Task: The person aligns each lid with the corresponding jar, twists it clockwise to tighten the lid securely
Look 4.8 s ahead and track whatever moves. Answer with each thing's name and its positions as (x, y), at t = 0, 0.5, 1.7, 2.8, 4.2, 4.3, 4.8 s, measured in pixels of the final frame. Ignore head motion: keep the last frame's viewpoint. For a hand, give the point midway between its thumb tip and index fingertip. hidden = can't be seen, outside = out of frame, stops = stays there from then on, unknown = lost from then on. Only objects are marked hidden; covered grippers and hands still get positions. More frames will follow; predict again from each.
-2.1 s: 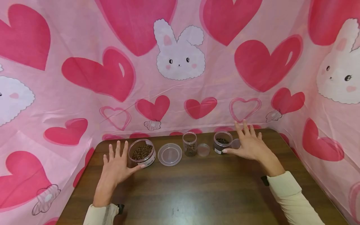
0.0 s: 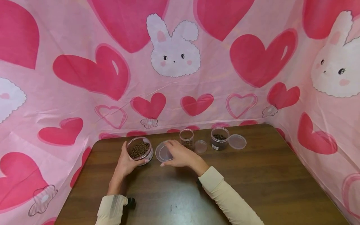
wide clear jar of brown pellets: (140, 151) (140, 150) (140, 154) (140, 158) (179, 173) (180, 173) (184, 176)
large clear plastic lid: (167, 152) (166, 152) (165, 154) (166, 160) (214, 171) (215, 171) (215, 174)
left hand: (134, 151) (135, 150) (135, 153) (136, 159) (176, 173) (177, 174) (181, 176)
right hand: (162, 155) (158, 155) (159, 159) (161, 165) (210, 178) (210, 179) (211, 181)

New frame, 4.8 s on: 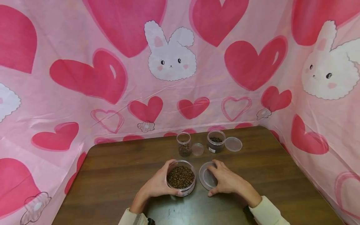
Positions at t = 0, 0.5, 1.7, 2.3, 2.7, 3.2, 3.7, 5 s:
large clear plastic lid: (212, 176) (212, 175) (211, 172) (210, 171) (203, 174) (199, 174) (199, 172) (187, 172)
right hand: (208, 183) (210, 180) (211, 170) (210, 170) (201, 170) (196, 173) (195, 170) (183, 178)

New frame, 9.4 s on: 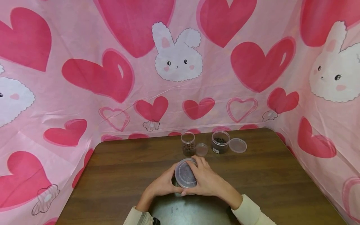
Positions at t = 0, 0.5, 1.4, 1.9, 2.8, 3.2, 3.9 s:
right hand: (184, 178) (185, 180) (190, 175) (193, 174) (193, 174) (193, 174) (192, 177)

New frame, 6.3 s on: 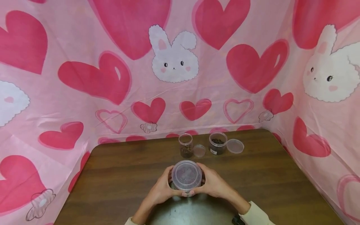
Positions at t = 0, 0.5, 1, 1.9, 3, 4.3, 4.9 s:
wide clear jar of brown pellets: (186, 181) (180, 176) (170, 169) (153, 156) (156, 155) stops
large clear plastic lid: (187, 176) (180, 171) (169, 164) (153, 153) (155, 152) stops
left hand: (181, 181) (175, 176) (164, 169) (148, 157) (148, 156) (155, 149) (176, 142)
right hand: (192, 179) (186, 174) (176, 167) (158, 155) (159, 153) (182, 153) (195, 141)

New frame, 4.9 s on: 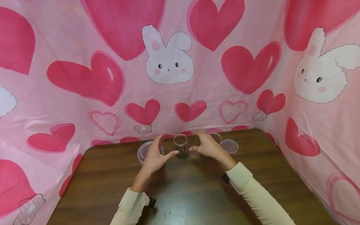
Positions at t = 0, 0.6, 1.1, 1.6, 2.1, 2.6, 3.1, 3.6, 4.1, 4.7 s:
narrow clear jar of brown pellets: (181, 146) (181, 145) (180, 145) (180, 145) (181, 145) (182, 146) (182, 148) (179, 158) (179, 171) (181, 178)
small clear plastic lid: (194, 152) (193, 152) (191, 151) (192, 152) (193, 152) (193, 152) (195, 154) (199, 162) (200, 171) (198, 178)
left hand: (170, 143) (179, 144) (182, 146) (182, 146) (183, 146) (183, 146) (185, 149) (183, 159) (183, 174) (185, 181)
right hand: (190, 142) (190, 146) (190, 150) (191, 153) (191, 153) (190, 153) (193, 156) (196, 164) (197, 174) (195, 183)

